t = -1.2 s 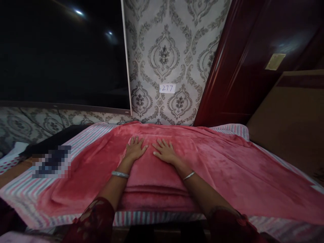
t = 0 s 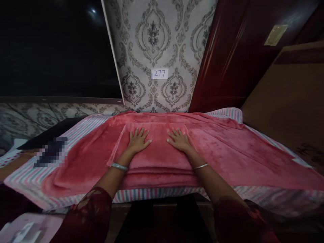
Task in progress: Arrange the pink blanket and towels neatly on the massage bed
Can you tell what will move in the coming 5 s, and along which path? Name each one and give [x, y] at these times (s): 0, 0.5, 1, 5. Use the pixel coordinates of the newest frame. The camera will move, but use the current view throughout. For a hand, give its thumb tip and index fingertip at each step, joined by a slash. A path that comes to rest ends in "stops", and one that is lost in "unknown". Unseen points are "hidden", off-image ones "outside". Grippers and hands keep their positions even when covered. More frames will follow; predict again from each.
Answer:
left hand: [151, 140]/[148, 131] [138, 169]/[139, 153] [163, 175]/[171, 158] [134, 123]/[132, 123]
right hand: [167, 140]/[167, 132] [187, 176]/[185, 158] [195, 166]/[187, 153] [175, 127]/[177, 123]

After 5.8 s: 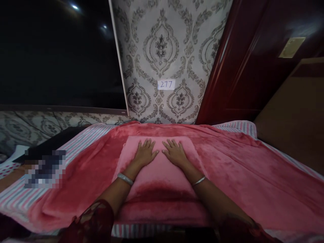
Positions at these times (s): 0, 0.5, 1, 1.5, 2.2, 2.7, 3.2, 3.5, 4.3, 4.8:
left hand: [157, 151]/[154, 142] [146, 142]/[143, 137] [142, 141]/[139, 137] [157, 154]/[154, 144] [144, 160]/[142, 148] [141, 158]/[140, 148] [167, 181]/[165, 164] [159, 180]/[158, 163] [153, 157]/[154, 146] [152, 147]/[152, 140]
right hand: [163, 151]/[163, 142] [173, 143]/[173, 138] [176, 142]/[174, 138] [166, 153]/[164, 144] [182, 153]/[181, 145] [185, 153]/[184, 145] [168, 175]/[165, 162] [178, 170]/[175, 158] [170, 152]/[166, 143] [167, 145]/[165, 140]

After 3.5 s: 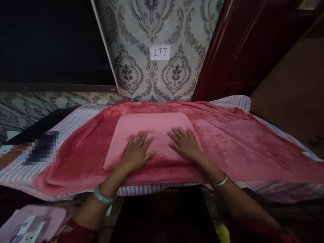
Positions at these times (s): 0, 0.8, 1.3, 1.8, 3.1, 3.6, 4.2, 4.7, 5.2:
left hand: [152, 153]/[151, 139] [146, 133]/[147, 123] [146, 125]/[145, 119] [133, 120]/[130, 117] [121, 151]/[118, 141] [115, 145]/[106, 138] [120, 146]/[116, 137] [124, 146]/[123, 136] unknown
right hand: [170, 144]/[168, 134] [163, 128]/[159, 120] [160, 123]/[159, 118] [169, 117]/[169, 115] [189, 147]/[189, 137] [192, 143]/[195, 132] [191, 142]/[192, 132] [185, 142]/[183, 132] [160, 150]/[156, 139]

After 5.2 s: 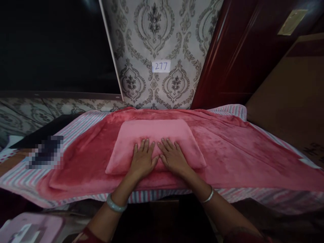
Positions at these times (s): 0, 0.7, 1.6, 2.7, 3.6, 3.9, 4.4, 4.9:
right hand: [161, 155]/[157, 144] [164, 134]/[162, 126] [168, 125]/[168, 123] [159, 126]/[155, 124] [176, 121]/[176, 122] [173, 131]/[173, 123] [164, 153]/[162, 143] [191, 150]/[191, 141]

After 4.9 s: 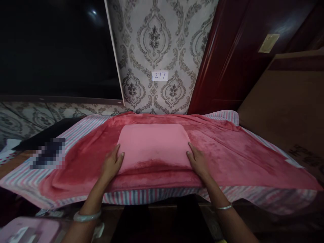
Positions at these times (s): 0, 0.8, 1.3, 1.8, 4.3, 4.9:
folded pink plush towel: [154, 146] [153, 146] [152, 146] [150, 147] [156, 153] [157, 154]
left hand: [122, 152]/[118, 145] [122, 152]/[117, 144] [120, 152]/[117, 145] [118, 152]/[117, 146] [116, 156]/[115, 145] [120, 138]/[118, 136]
right hand: [187, 151]/[188, 143] [190, 150]/[189, 143] [190, 150]/[188, 143] [189, 149]/[188, 144] [189, 157]/[192, 147] [181, 137]/[186, 136]

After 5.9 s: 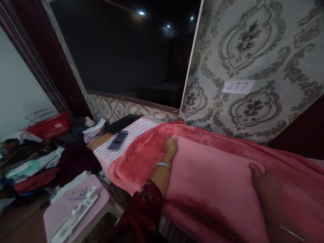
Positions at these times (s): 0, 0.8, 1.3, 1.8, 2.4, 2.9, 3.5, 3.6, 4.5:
folded pink plush towel: [213, 182] [207, 177] [206, 178] [204, 174] [211, 175] stops
right hand: [252, 163]/[258, 169] [255, 163]/[258, 164] [254, 161]/[257, 163] [256, 159]/[260, 161] [221, 166]/[223, 155] [251, 184]/[250, 173] [246, 228]/[233, 197] [247, 229]/[232, 199] [242, 216]/[230, 200]

